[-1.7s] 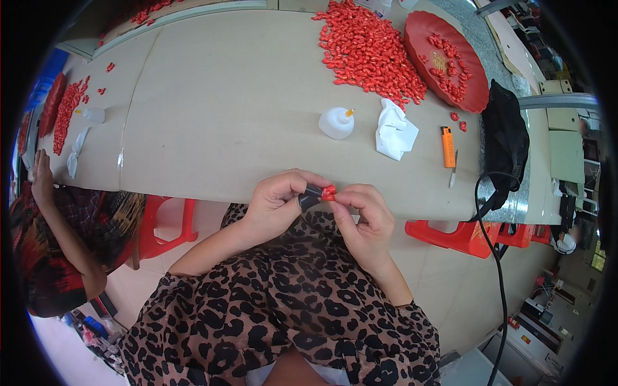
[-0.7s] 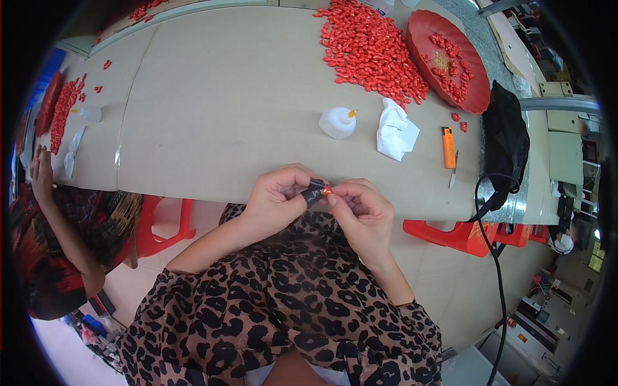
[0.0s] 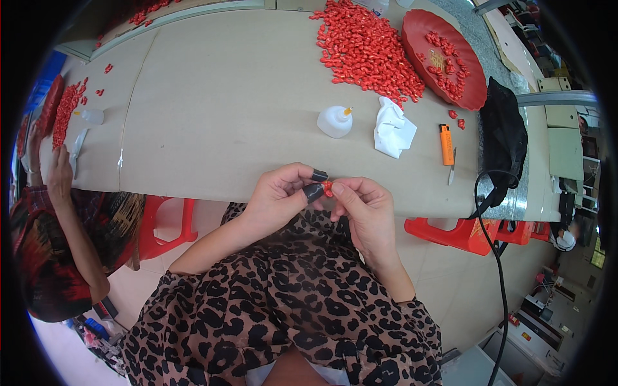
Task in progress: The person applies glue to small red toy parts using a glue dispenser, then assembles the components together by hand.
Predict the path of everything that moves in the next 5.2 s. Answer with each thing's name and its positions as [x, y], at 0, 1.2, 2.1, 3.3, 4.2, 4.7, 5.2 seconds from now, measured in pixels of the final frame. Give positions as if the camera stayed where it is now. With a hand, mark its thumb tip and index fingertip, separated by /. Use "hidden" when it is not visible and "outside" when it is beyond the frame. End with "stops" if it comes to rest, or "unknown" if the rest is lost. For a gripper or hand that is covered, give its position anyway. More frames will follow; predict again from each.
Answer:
left hand: [318, 190]/[323, 182] [312, 200]/[323, 192] [317, 197]/[320, 195] stops
right hand: [341, 188]/[335, 185] [338, 192]/[334, 194] [334, 189]/[331, 193] [334, 189]/[332, 192] [330, 191]/[329, 193] stops

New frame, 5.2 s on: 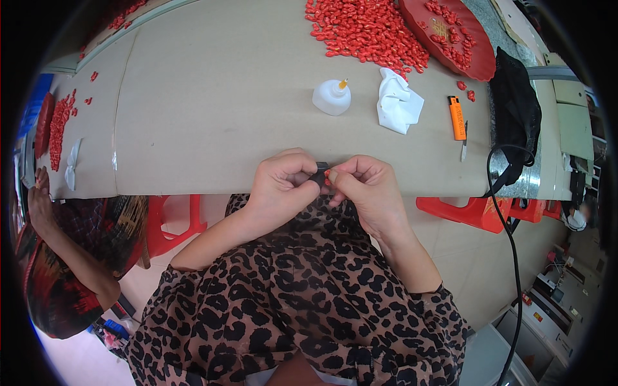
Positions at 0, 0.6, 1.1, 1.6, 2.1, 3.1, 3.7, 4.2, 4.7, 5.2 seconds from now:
small red toy assembly: [327, 177] [331, 171] [332, 169] [332, 169] [333, 167] [329, 166] [332, 169] [322, 168] [456, 58] hidden
left hand: [318, 183]/[321, 180] [320, 175]/[328, 170] [321, 167]/[330, 161] [320, 168]/[329, 162] [321, 172]/[327, 164] [316, 169]/[326, 157] [320, 164]/[329, 159] [310, 164]/[318, 158] [298, 163]/[303, 155] [277, 140]/[282, 130]
right hand: [333, 174]/[333, 175] [342, 168]/[338, 170] [351, 167]/[341, 169] [350, 167]/[339, 169] [347, 172]/[341, 167] [340, 176]/[337, 159] [348, 168]/[336, 166] [337, 168]/[328, 168] [459, 68]/[457, 68] [433, 61]/[433, 60]

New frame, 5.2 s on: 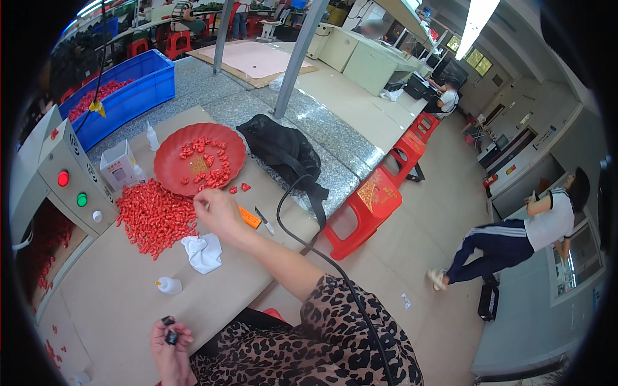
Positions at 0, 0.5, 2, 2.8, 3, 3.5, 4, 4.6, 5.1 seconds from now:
small red toy body: hidden hidden hidden hidden hidden hidden hidden [167, 317] [180, 323]
left hand: [168, 328]/[168, 320] [58, 249]/[55, 243] [61, 254]/[59, 247] [63, 222]/[59, 218] [64, 209]/[58, 206] [66, 208]/[62, 206] [56, 252]/[54, 244] [163, 321]/[160, 308] [174, 325]/[175, 321]
right hand: [201, 204]/[202, 202] [190, 238]/[191, 234] [238, 178]/[238, 173] [227, 217]/[224, 213] [227, 221]/[224, 218] [227, 223]/[226, 218] [221, 222]/[220, 218] [213, 276]/[209, 272] [191, 319]/[180, 306]

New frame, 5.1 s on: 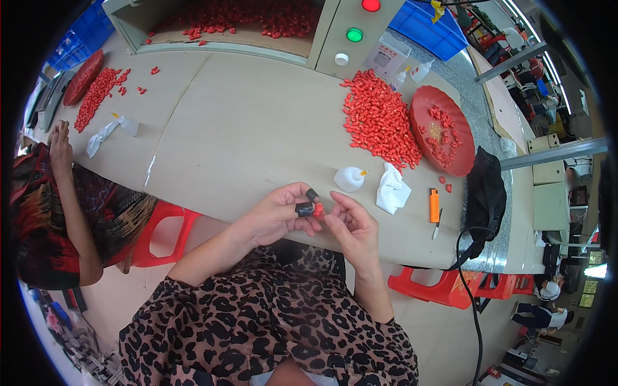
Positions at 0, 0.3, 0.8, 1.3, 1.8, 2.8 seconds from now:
small red toy body: [318, 209] [323, 217] [319, 209] [314, 200] [311, 193] [310, 193]
white glue bottle with yellow nozzle: [349, 179] [349, 179] [349, 179] [349, 179] [358, 180] [367, 207]
left hand: [311, 205]/[315, 203] [317, 209]/[320, 209] [316, 215]/[319, 204] [309, 202]/[314, 193] [306, 196]/[309, 181] [306, 196]/[308, 183]
right hand: [331, 218]/[334, 199] [325, 221]/[324, 209] [328, 213]/[327, 210] [350, 208]/[357, 203] [352, 189]/[366, 171] [378, 207]/[377, 197]

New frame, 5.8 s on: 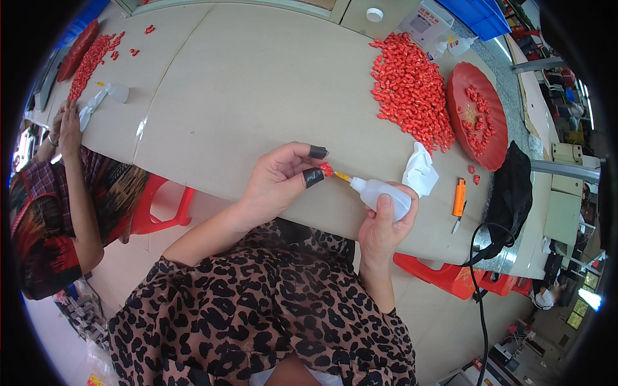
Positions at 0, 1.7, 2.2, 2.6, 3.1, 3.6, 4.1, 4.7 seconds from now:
small red toy body: [326, 170] [325, 170] [325, 171] [327, 169] [323, 169] [332, 183] [339, 189] [342, 198]
white glue bottle with yellow nozzle: [385, 199] [383, 198] [384, 199] [395, 184] [379, 154] stops
left hand: [320, 176]/[323, 157] [320, 174]/[324, 157] [319, 175]/[323, 157] [320, 173]/[327, 152] [317, 173]/[325, 158] [328, 185]/[330, 173] [335, 191]/[336, 181] [337, 203]/[336, 192]
right hand: [385, 198]/[398, 189] [386, 196]/[395, 188] [387, 196]/[395, 188] [387, 188]/[399, 176] [373, 155]/[385, 138] [378, 161]/[398, 143] [443, 148]/[447, 149] [388, 204]/[387, 200]

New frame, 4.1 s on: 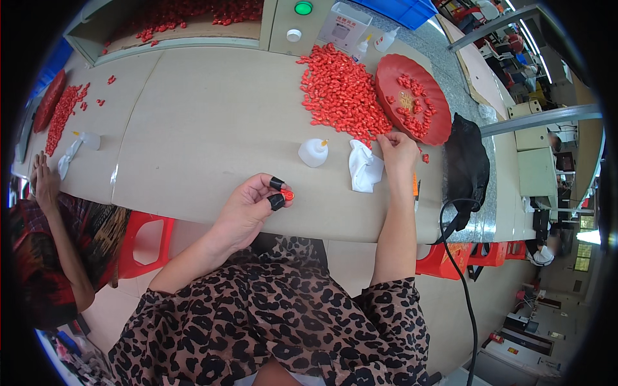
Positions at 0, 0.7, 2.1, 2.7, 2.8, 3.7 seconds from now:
small red toy body: [287, 195] [291, 202] [296, 213] [297, 216] [298, 216] [300, 222]
tiny red toy piece: hidden [325, 199] [308, 212] [304, 217] stops
left hand: [283, 197]/[283, 188] [287, 208]/[285, 198] [293, 215]/[299, 202] [295, 222]/[298, 208] [295, 223]/[298, 209] [294, 226]/[300, 218]
right hand: [385, 139]/[390, 139] [336, 199]/[335, 196] [312, 217]/[312, 210] [309, 225]/[310, 219] [309, 225]/[309, 219] unknown

